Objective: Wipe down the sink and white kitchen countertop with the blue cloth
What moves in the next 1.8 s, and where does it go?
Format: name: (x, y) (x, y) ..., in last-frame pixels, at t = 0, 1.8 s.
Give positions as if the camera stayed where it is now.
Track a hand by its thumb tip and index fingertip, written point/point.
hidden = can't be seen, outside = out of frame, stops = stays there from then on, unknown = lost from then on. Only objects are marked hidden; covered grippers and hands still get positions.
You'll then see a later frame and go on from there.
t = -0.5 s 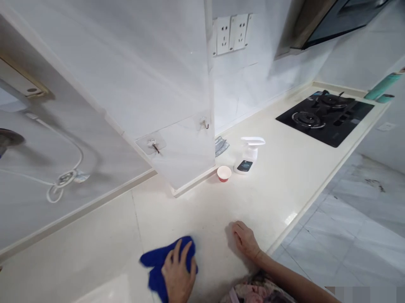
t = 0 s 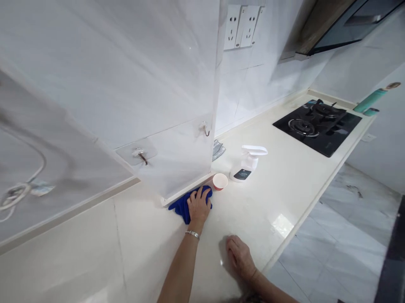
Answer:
blue cloth: (189, 203) (193, 241)
white spray bottle: (247, 165) (236, 157)
left hand: (206, 200)/(208, 191) (206, 252)/(215, 237)
right hand: (231, 249)/(227, 253) (230, 170)/(238, 166)

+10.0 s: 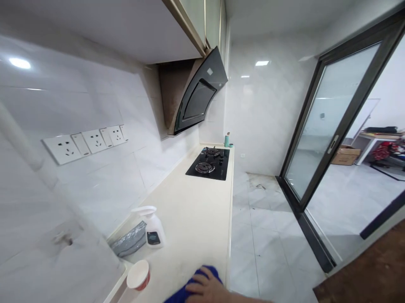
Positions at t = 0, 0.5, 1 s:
blue cloth: hidden (191, 301) outside

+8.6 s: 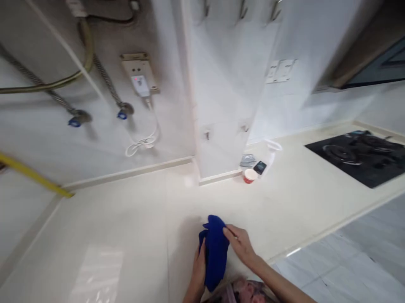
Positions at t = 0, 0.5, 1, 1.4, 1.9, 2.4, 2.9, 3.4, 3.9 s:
blue cloth: (215, 249) (142, 261) (203, 242) (185, 192) (183, 171) (191, 192) (239, 241) (124, 282) (194, 244)
right hand: (223, 229)/(219, 238) (254, 233)/(250, 229) (255, 243)/(248, 231) (255, 243)/(248, 231) (257, 249)/(251, 237) (255, 240)/(248, 228) (260, 240)/(252, 229) (261, 242)/(253, 230) (256, 239)/(251, 228)

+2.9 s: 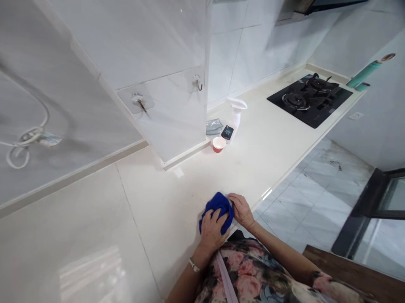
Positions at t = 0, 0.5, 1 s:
blue cloth: (217, 213) outside (174, 233)
left hand: (226, 228)/(226, 216) (117, 297)/(99, 299) (184, 239)/(176, 232)

